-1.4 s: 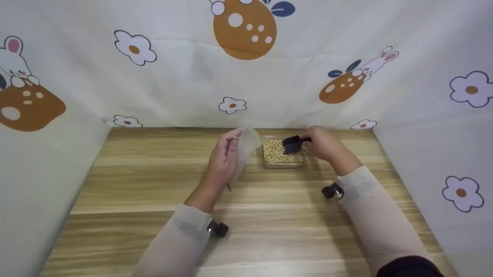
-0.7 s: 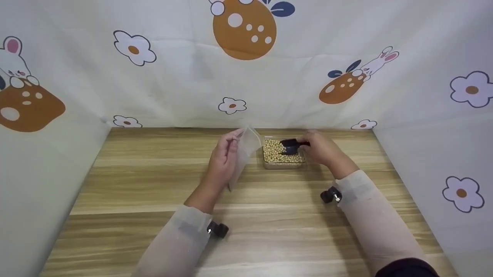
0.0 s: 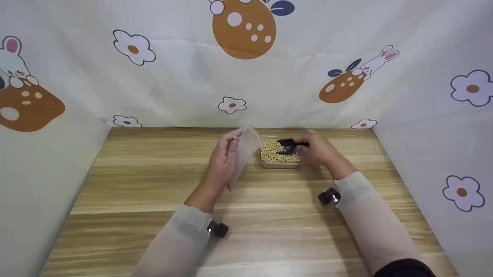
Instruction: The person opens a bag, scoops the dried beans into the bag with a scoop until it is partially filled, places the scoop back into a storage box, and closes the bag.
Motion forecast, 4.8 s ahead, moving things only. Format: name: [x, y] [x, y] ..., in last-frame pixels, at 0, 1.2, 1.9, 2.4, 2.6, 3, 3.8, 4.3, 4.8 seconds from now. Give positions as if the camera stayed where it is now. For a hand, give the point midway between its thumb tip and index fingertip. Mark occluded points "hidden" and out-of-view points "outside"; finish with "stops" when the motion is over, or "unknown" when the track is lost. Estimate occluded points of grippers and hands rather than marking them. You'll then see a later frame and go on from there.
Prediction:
black plastic scoop: [289, 145] [289, 142] [290, 134] [280, 130] [273, 130] [267, 130] [271, 129] [283, 129] [291, 137]
right hand: [294, 146] [295, 147] [298, 138] [290, 131] [283, 130] [276, 130] [281, 128] [293, 130] [301, 138]

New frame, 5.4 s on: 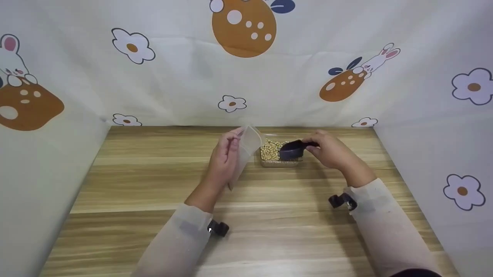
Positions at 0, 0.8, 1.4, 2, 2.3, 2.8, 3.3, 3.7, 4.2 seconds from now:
black plastic scoop: [294, 149] [290, 152] [287, 152] [285, 151] [285, 151] [291, 149] [290, 145] [291, 136] [287, 129]
right hand: [302, 147] [295, 151] [291, 154] [286, 154] [287, 152] [296, 149] [299, 147] [301, 139] [298, 132]

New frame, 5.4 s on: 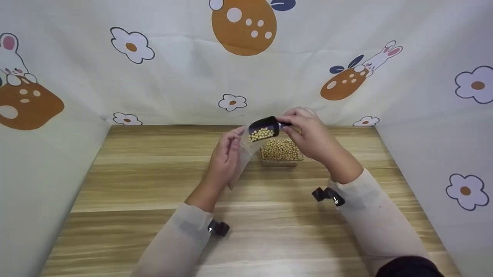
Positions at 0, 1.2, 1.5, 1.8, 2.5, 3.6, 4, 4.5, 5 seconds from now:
black plastic scoop: [267, 128] [287, 129] [291, 128] [293, 132] [294, 138] [290, 143] [288, 143] [284, 144] [283, 143]
right hand: [277, 126] [297, 129] [301, 129] [301, 131] [301, 136] [295, 141] [293, 143] [287, 143] [286, 144]

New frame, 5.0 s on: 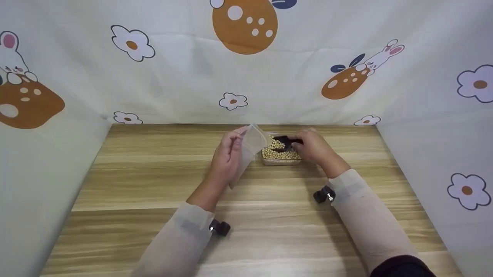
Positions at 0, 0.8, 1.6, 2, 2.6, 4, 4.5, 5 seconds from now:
black plastic scoop: [283, 142] [291, 142] [295, 130] [290, 124] [272, 129] [289, 130] [295, 142] [295, 147]
right hand: [287, 143] [299, 142] [304, 131] [301, 127] [283, 128] [299, 131] [304, 141] [304, 145]

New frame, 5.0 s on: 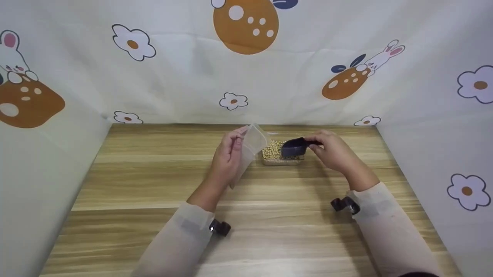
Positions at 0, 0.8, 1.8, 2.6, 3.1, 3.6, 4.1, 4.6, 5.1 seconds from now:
black plastic scoop: [296, 147] [293, 150] [286, 151] [285, 151] [290, 149] [293, 144] [295, 134] [284, 130] [274, 131]
right hand: [304, 145] [300, 149] [288, 152] [288, 151] [297, 148] [302, 146] [305, 136] [295, 131] [284, 131]

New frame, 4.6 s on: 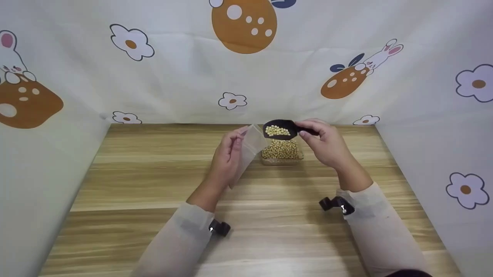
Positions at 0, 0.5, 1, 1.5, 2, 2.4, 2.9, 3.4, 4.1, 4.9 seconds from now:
black plastic scoop: [283, 129] [273, 130] [267, 131] [267, 129] [278, 126] [290, 124] [292, 127] [291, 139] [288, 142] [281, 143]
right hand: [294, 130] [283, 130] [277, 129] [277, 128] [289, 126] [301, 124] [300, 129] [299, 138] [295, 141] [284, 142]

